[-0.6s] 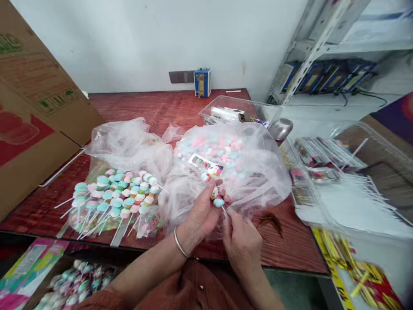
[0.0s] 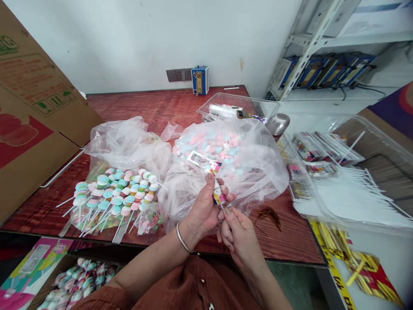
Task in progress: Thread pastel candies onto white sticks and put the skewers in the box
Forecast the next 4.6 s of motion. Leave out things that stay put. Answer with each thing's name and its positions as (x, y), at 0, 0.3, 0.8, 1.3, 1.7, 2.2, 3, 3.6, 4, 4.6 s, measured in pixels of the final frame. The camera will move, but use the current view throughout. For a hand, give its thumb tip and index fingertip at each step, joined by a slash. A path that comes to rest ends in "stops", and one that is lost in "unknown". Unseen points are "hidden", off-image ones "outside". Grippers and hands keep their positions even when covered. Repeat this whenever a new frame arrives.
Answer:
pastel candy skewer: (215, 188) (213, 185) (221, 185) (218, 189) (225, 190) (224, 191) (228, 196) (251, 214) (254, 205) (255, 204)
printed clear candy wrapper: (214, 186) (213, 183) (220, 183) (217, 187) (223, 189) (222, 190) (229, 195) (254, 213) (256, 204) (257, 202)
left hand: (210, 174)/(222, 183) (220, 181)/(226, 184) (237, 202)/(247, 198) (234, 204)/(238, 201) (234, 207)/(242, 206) (238, 211)/(241, 212) (215, 203)/(216, 209) (230, 215)/(236, 213) (241, 213)/(240, 214) (237, 214)/(243, 213)
right hand: (227, 207)/(220, 219) (229, 216)/(225, 212) (235, 210)/(229, 213) (239, 207)/(234, 213) (247, 207)/(242, 211) (243, 213)/(236, 218) (267, 232)/(263, 232) (243, 224)/(240, 232) (244, 217)/(240, 223) (244, 219)/(242, 226)

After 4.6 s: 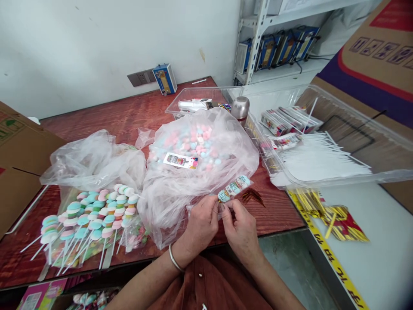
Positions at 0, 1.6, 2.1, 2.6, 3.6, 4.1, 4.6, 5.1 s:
pastel candy skewer: (232, 189) (77, 253) hidden hidden hidden hidden hidden hidden
printed clear candy wrapper: (234, 188) (76, 252) hidden hidden hidden hidden hidden hidden
printed clear candy wrapper: hidden hidden hidden (179, 163) (195, 176) (192, 176) (166, 202) (67, 234)
left hand: (216, 204)/(223, 201) (41, 302)/(63, 295) unknown

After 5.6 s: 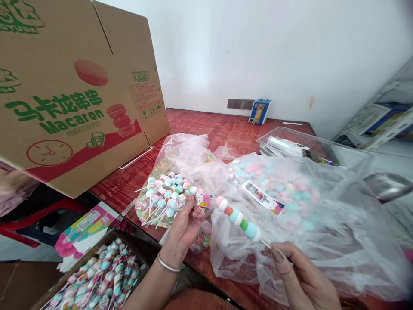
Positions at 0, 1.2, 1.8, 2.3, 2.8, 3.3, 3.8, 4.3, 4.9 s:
printed clear candy wrapper: (196, 201) (231, 213) (232, 217) (241, 221) (250, 223) (277, 242) (282, 241) (301, 245) (304, 247)
pastel candy skewer: (237, 218) (277, 254) (269, 253) (258, 250) (261, 250) (270, 241) (274, 238) (292, 244) (292, 245)
left hand: (193, 196)/(191, 200) (230, 206)/(226, 211) (236, 210)/(232, 212) (245, 207)/(246, 206) (254, 210)/(259, 214) (284, 235)/(288, 239) (304, 251)/(296, 244) (325, 281)/(332, 283) (328, 290)/(328, 293)
right hand: (274, 255)/(267, 255) outside/(318, 302) outside/(316, 306) outside/(288, 298) outside/(289, 305) (291, 292)/(282, 295) (301, 282)/(291, 275) (311, 283)/(294, 282) (319, 294)/(308, 304)

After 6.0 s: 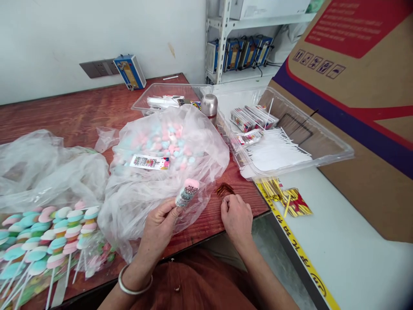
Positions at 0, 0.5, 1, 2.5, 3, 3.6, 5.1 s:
printed clear candy wrapper: (187, 194) (180, 192) (177, 193) (217, 197) (211, 184) (212, 183) outside
pastel candy skewer: (185, 195) (179, 194) (176, 194) (215, 198) (209, 186) (210, 185) outside
gold twist tie: hidden (221, 189) (215, 213) (205, 206) (201, 201) (201, 200) hidden
left hand: (183, 206)/(186, 211) (174, 205)/(175, 212) (172, 207)/(175, 210) (195, 208)/(204, 202) (203, 203)/(202, 204) (200, 203)/(206, 199) outside
right hand: (226, 200)/(224, 205) (222, 201)/(220, 203) (226, 213)/(223, 212) (209, 217)/(206, 223) (206, 204)/(207, 211) (206, 204)/(202, 208) (148, 230)/(151, 226)

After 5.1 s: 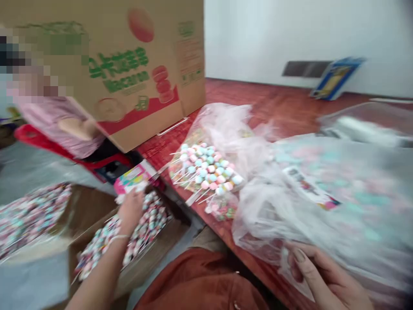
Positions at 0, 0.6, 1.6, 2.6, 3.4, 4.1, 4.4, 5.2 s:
printed clear candy wrapper: hidden (304, 185) (358, 241) (173, 169) (218, 174) (281, 205) (292, 207) (302, 215)
pastel candy skewer: hidden hidden hidden hidden (259, 202) (317, 267) (317, 252) (316, 253)
right hand: (296, 254)/(288, 247) (334, 199)/(326, 203) (412, 270)/(407, 307) (219, 201)/(213, 199) (259, 234)/(251, 240) outside outside/(328, 292) (330, 307)/(326, 295)

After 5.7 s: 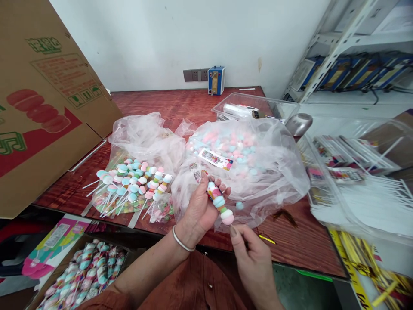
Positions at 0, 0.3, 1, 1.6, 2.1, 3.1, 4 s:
printed clear candy wrapper: (208, 186) (219, 190) (215, 183) (230, 188) (219, 191) (228, 191) (234, 192)
pastel candy skewer: (219, 203) (225, 200) (224, 194) (231, 190) (224, 200) (228, 189) (235, 194)
left hand: (205, 171)/(212, 180) (213, 173)/(222, 181) (218, 172)/(218, 173) (231, 187)/(235, 186) (216, 169)/(218, 172) (238, 182)/(236, 184) (254, 212)/(258, 209)
right hand: (232, 229)/(228, 237) (237, 222)/(231, 235) (240, 225)/(234, 217) (247, 220)/(236, 222) (247, 228)/(241, 240) (239, 218)/(234, 226) (251, 220)/(245, 220)

